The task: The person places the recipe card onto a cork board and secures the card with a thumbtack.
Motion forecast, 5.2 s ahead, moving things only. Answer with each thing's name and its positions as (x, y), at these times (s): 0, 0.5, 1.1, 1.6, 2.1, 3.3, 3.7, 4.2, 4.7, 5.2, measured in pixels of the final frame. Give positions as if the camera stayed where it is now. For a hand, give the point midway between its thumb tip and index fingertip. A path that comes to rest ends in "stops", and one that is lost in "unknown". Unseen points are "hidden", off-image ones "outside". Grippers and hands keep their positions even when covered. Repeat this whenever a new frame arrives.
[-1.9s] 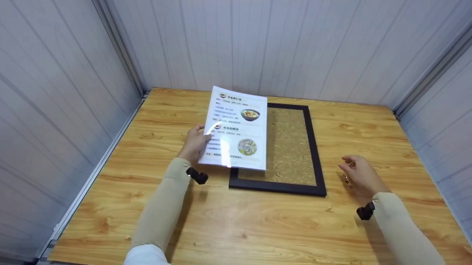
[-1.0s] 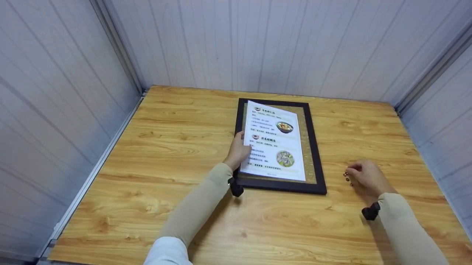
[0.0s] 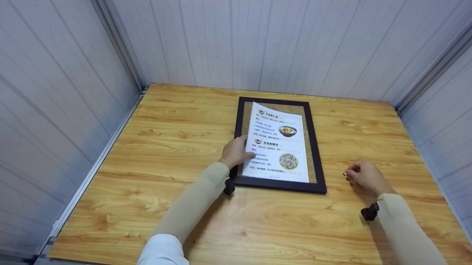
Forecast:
metal thumbtack: hidden hidden (348, 168) (335, 166) (326, 167) (308, 172) (307, 170) (308, 166) (307, 169) (305, 173)
left hand: (250, 144) (253, 146) (256, 151) (259, 154) unknown
right hand: (344, 171) (348, 168) (346, 167) (334, 165) (324, 166) (306, 173) (307, 170) (307, 165) (306, 169) (303, 173)

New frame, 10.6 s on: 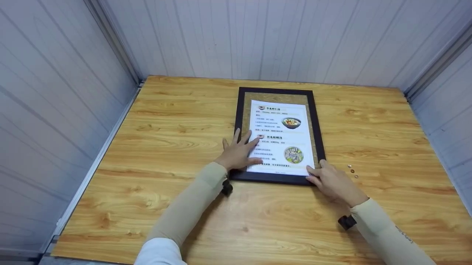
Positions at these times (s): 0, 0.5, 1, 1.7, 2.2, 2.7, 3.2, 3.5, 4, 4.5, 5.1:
metal thumbtack: (350, 166) hidden hidden (350, 167) (348, 164) (332, 146) (320, 128) (312, 118) (306, 111) (302, 109) (301, 110)
right hand: (304, 171) (342, 160) (349, 167) (347, 171) (347, 166) (330, 147) (318, 128) (311, 118) (304, 109) (300, 108) (299, 110)

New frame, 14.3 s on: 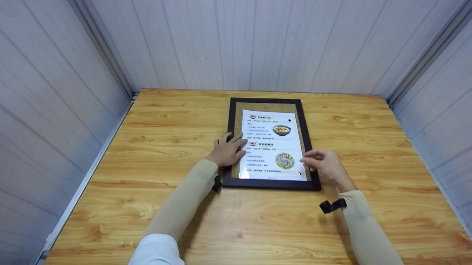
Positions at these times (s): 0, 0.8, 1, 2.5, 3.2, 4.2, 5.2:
metal thumbtack: (302, 159) (258, 162) (255, 160) (245, 165) stops
right hand: (301, 157) (256, 163) (253, 162) (242, 165) (242, 165) (241, 164) (247, 165)

